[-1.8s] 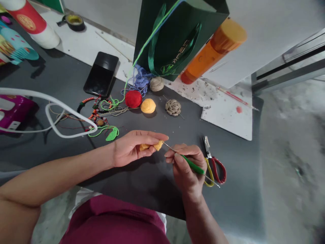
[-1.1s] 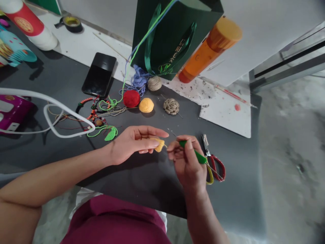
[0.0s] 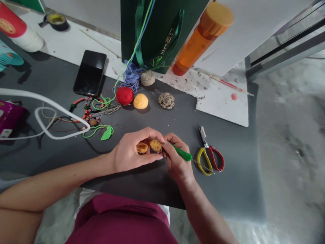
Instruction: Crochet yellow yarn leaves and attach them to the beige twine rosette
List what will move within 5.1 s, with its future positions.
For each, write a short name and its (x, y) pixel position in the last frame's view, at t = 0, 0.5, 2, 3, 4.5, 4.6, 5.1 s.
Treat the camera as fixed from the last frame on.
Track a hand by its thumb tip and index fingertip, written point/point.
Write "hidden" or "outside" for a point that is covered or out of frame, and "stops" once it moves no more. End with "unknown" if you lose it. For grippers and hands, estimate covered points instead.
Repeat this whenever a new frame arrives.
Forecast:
green-handled crochet hook: (181, 152) (181, 154) (189, 166) (184, 168) (180, 168) (177, 168) (171, 169)
yellow crocheted leaf: (156, 146) (154, 143) (157, 138) (155, 136) (155, 135) stops
left hand: (162, 157)/(161, 143) (159, 144)/(159, 146) (161, 137)/(153, 138) (158, 134)/(152, 135) (156, 133)/(150, 135) (156, 133)/(150, 134) (157, 131)/(148, 132)
right hand: (158, 138)/(161, 149) (158, 139)/(160, 148) (177, 151)/(172, 146) (165, 154)/(162, 153) (162, 154)/(158, 152) (161, 154)/(156, 152) (159, 155)/(152, 149)

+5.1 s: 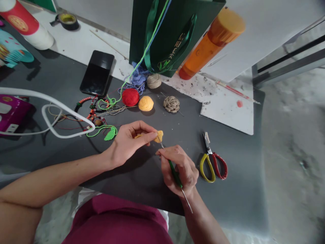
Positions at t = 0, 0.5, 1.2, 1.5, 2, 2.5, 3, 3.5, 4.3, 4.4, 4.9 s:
green-handled crochet hook: (176, 175) (174, 175) (174, 176) (174, 176) (173, 176) (173, 175) (177, 175) (187, 169) (188, 168) (188, 168) (189, 170)
yellow crocheted leaf: (158, 136) (159, 137) (159, 137) (158, 136) (158, 137) (158, 136) (159, 137) (161, 141) (161, 142) (161, 142) (159, 148)
left hand: (162, 135)/(153, 135) (163, 135)/(154, 136) (162, 135)/(154, 136) (162, 133)/(153, 134) (162, 134)/(153, 135) (162, 135)/(153, 134) (164, 136)/(155, 137) (166, 136)/(157, 139) (166, 140)/(156, 140) (167, 141)/(156, 140) (165, 144)/(157, 144)
right hand: (163, 159)/(157, 153) (162, 158)/(156, 153) (162, 158)/(157, 155) (162, 158)/(158, 155) (162, 157)/(156, 153) (162, 157)/(156, 155) (163, 158)/(158, 155) (171, 156)/(169, 157) (172, 155)/(171, 155) (172, 155)/(171, 155) (173, 160)/(170, 159)

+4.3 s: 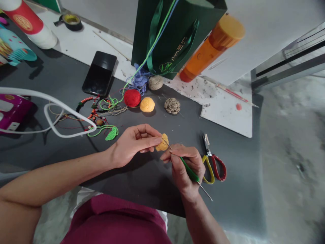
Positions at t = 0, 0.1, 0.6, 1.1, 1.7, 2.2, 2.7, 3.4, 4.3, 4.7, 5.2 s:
green-handled crochet hook: (188, 169) (189, 169) (190, 171) (194, 177) (201, 157) (190, 163) (190, 161) (184, 164) (188, 163) (186, 162) (194, 169)
yellow crocheted leaf: (162, 143) (163, 143) (160, 149) (159, 151) (160, 150) (163, 153) (165, 149) (160, 147) (162, 146) (164, 147) (163, 143)
left hand: (168, 141)/(157, 141) (169, 142)/(157, 141) (167, 144)/(159, 144) (166, 146)/(155, 148) (166, 147)/(164, 139) (169, 159)/(167, 141) (170, 152)/(161, 152) (168, 152)/(164, 146) (165, 158)/(165, 145) (166, 145)/(160, 146) (167, 142)/(158, 142)
right hand: (173, 156)/(172, 156) (173, 156)/(172, 156) (174, 161)/(172, 160) (176, 166)/(172, 164) (193, 144)/(183, 144) (167, 146)/(167, 155) (172, 143)/(169, 154) (163, 145)/(165, 156) (167, 143)/(169, 156) (166, 143)/(166, 155) (182, 151)/(174, 144)

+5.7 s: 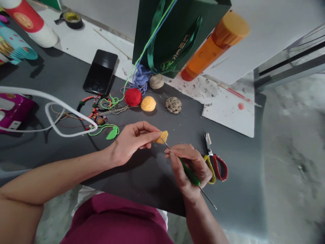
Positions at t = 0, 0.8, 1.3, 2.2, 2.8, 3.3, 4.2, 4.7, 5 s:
green-handled crochet hook: (189, 173) (185, 172) (183, 173) (182, 173) (181, 174) (179, 173) (173, 172) (174, 173) (175, 174)
right hand: (170, 155)/(171, 156) (168, 155)/(168, 154) (167, 154)/(166, 154) (167, 155)/(166, 154) (166, 155)/(165, 155) (166, 155)/(163, 154) stops

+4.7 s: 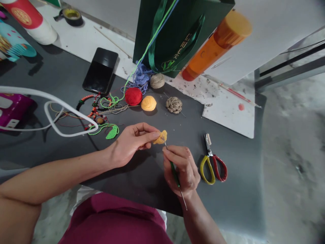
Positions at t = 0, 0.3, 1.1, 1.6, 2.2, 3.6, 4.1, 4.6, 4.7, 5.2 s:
green-handled crochet hook: (175, 174) (175, 175) (178, 176) (186, 174) (193, 173) (193, 162) (190, 160) (191, 161) stops
yellow crocheted leaf: (161, 138) (160, 136) (161, 137) (162, 139) (163, 141) (163, 143) (164, 141) (165, 141) stops
left hand: (165, 134)/(156, 135) (165, 133)/(156, 134) (165, 133)/(156, 134) (166, 136)/(157, 137) (167, 139)/(159, 139) (170, 140)/(159, 140) (170, 139)/(157, 140) (170, 141)/(158, 141) stops
right hand: (165, 155)/(161, 154) (166, 155)/(162, 154) (167, 156)/(163, 156) (169, 156)/(168, 157) (171, 156)/(170, 159) (177, 151)/(178, 154) (177, 148)/(178, 153) (176, 150)/(177, 153) (177, 150)/(177, 153) (179, 151)/(179, 154)

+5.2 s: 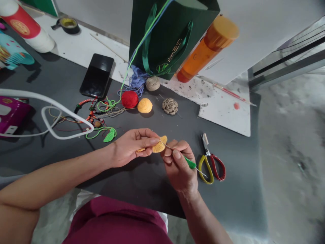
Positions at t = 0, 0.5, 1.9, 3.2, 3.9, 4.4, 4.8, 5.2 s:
green-handled crochet hook: (187, 161) (191, 164) (200, 166) (193, 184) (178, 174) (179, 172) (177, 172) (180, 171)
yellow crocheted leaf: (159, 145) (159, 147) (160, 150) (153, 144) (155, 152) (155, 150) stops
left hand: (165, 140)/(156, 143) (165, 141)/(156, 146) (164, 150)/(165, 140) (158, 142)/(163, 135) (161, 150)/(168, 142) (159, 147)/(164, 141) stops
right hand: (173, 152)/(174, 155) (175, 157)/(176, 156) (185, 148)/(176, 145) (171, 169)/(170, 171) (161, 153)/(158, 153) (165, 153)/(162, 152) (161, 151)/(158, 153) (165, 151)/(163, 153)

